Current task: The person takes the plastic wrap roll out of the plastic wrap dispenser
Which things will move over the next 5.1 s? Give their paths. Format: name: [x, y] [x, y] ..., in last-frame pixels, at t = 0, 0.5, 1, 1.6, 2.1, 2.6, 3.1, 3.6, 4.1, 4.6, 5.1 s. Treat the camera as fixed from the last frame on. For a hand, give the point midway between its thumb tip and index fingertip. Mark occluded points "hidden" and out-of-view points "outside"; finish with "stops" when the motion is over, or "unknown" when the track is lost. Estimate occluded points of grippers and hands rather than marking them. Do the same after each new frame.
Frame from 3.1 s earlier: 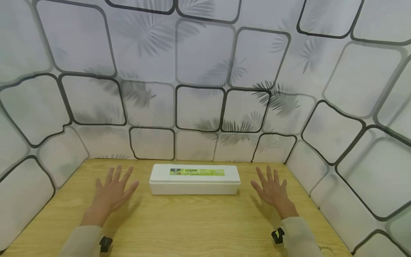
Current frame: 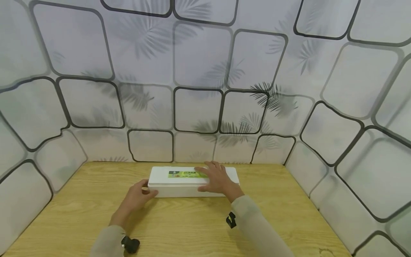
white dispenser lid with green label: [194, 176] [194, 176] [194, 176] [194, 174] [198, 171] [210, 173] [213, 175] [217, 177] [222, 177] [230, 176] [238, 176]
right hand: [196, 179] [194, 179] [193, 179] [193, 177] [198, 173] [208, 175] [211, 178] [215, 180] [220, 181] [228, 179] [236, 178]

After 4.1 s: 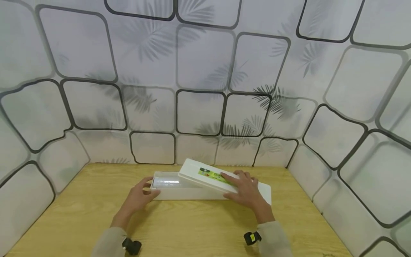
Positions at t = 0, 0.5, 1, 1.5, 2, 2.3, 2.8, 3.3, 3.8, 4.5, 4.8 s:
white dispenser lid with green label: [224, 180] [233, 179] [240, 179] [249, 179] [258, 180] [265, 180] [277, 184] [284, 190] [287, 194] stops
right hand: [223, 183] [230, 182] [238, 180] [246, 180] [255, 180] [260, 181] [270, 183] [278, 187] [280, 190] stops

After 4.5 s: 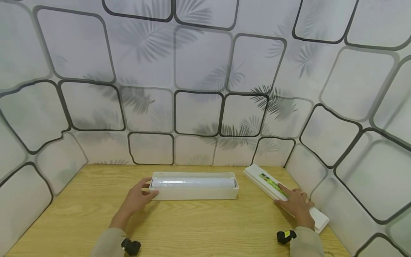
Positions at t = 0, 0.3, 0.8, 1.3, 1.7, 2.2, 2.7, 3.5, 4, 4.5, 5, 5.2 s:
right hand: [277, 191] [276, 192] [275, 191] [267, 182] [255, 178] [242, 178] [223, 177] [207, 181] [204, 182] stops

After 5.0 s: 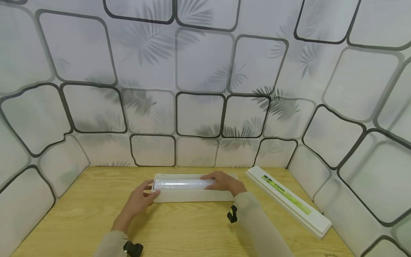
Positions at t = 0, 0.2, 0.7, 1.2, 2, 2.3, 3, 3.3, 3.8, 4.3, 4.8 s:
plastic wrap roll: [195, 184] [194, 184] [192, 184] [187, 183] [191, 175] [196, 174] [209, 175] [212, 178] [215, 181] [217, 189] [217, 200]
right hand: [203, 183] [203, 183] [200, 182] [194, 181] [199, 174] [204, 173] [217, 174] [220, 178] [224, 181] [227, 188] [226, 200]

